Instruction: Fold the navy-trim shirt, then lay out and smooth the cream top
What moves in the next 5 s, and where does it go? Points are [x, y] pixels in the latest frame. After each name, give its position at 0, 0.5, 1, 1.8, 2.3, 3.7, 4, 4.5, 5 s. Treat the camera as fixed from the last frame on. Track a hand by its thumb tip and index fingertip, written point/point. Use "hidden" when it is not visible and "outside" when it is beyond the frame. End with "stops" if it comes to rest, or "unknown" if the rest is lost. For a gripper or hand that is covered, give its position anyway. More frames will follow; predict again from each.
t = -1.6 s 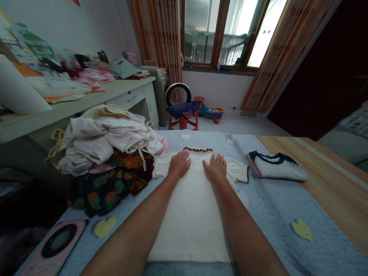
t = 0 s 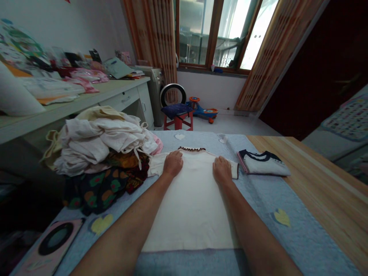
left hand: [180, 159]/[183, 156] [181, 160]/[183, 159] [182, 177]/[182, 168] [184, 181]/[182, 169] [181, 181]/[184, 173] [182, 201]/[187, 190] stops
right hand: [214, 164]/[215, 160] [205, 177]/[212, 167] [206, 177]/[212, 167] [213, 181]/[213, 172] [207, 189]/[209, 178] [200, 198]/[197, 186] [203, 195]/[208, 182] [205, 201]/[210, 186] [209, 200]/[214, 187]

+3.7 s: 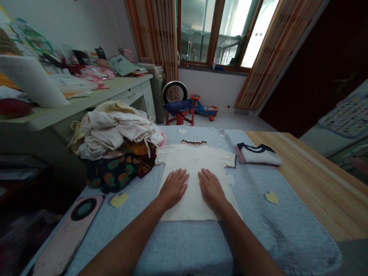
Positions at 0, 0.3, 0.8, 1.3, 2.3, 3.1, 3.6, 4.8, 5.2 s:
left hand: [186, 185]/[190, 176] [186, 185]/[189, 176] [185, 185]/[189, 176] [185, 183]/[188, 175] [184, 183]/[189, 177] [197, 205]/[199, 187] [193, 199]/[198, 187] [191, 215]/[194, 191] [189, 212]/[194, 191]
right hand: [201, 182]/[198, 173] [205, 181]/[208, 170] [206, 186]/[210, 174] [210, 184]/[214, 174] [205, 190]/[198, 186] [205, 197]/[206, 182] [214, 193]/[211, 183] [210, 212]/[208, 187] unknown

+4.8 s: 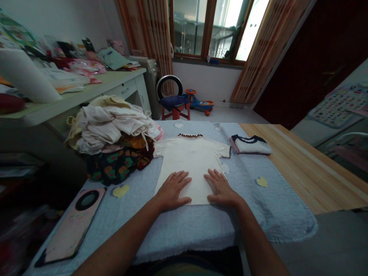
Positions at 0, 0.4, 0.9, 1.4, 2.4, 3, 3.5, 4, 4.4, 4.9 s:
left hand: [189, 201]/[192, 180] [188, 199]/[191, 180] [189, 189]/[193, 180] [193, 196]/[196, 180] [191, 200]/[194, 181] [188, 196]/[191, 180] [180, 183]/[181, 172] [178, 182]/[183, 173] [184, 187]/[190, 183] [187, 198]/[191, 182]

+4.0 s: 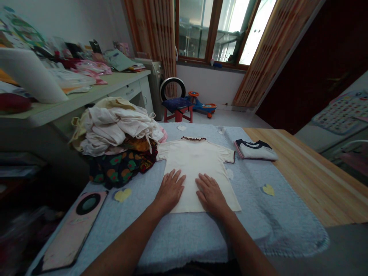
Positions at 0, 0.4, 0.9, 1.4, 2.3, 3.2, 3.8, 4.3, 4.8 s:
left hand: [181, 186]/[186, 177] [187, 192]/[193, 188] [191, 204]/[195, 187] [189, 202]/[196, 190] [189, 203]/[196, 189] [184, 191]/[191, 182] [197, 194]/[200, 183] [195, 200]/[197, 184] [184, 196]/[190, 183]
right hand: [199, 192]/[195, 180] [199, 191]/[197, 179] [194, 200]/[196, 180] [194, 211]/[196, 182] [207, 200]/[200, 182] [201, 193]/[199, 181] [208, 188]/[203, 181] stops

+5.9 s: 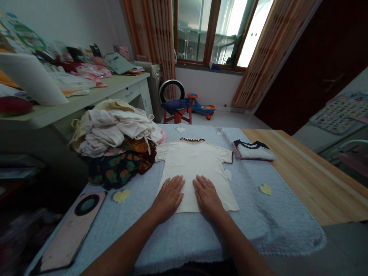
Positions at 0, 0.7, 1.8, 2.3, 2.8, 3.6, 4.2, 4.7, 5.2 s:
left hand: [183, 195]/[186, 182] [188, 210]/[191, 187] [184, 210]/[190, 190] [191, 200]/[196, 186] [192, 205]/[195, 187] [191, 209]/[194, 189] [187, 202]/[187, 184] stops
right hand: [197, 191]/[193, 181] [195, 193]/[193, 182] [197, 204]/[196, 186] [202, 203]/[196, 186] [194, 209]/[196, 185] [210, 203]/[210, 186] [213, 201]/[213, 187] [215, 190]/[210, 181] [199, 192]/[199, 179]

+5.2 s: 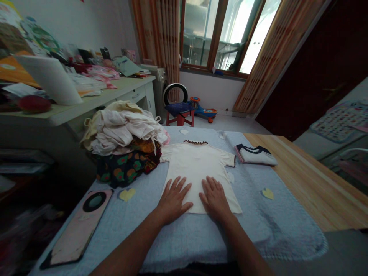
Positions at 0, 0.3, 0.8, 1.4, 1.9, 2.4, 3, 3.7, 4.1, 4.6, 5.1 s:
right hand: [202, 194]/[203, 181] [211, 193]/[214, 181] [214, 193]/[217, 181] [214, 194]/[217, 182] [214, 194]/[217, 182] [215, 193]/[216, 182] [196, 186]/[193, 176] [206, 180]/[208, 171] [211, 178]/[213, 170] stops

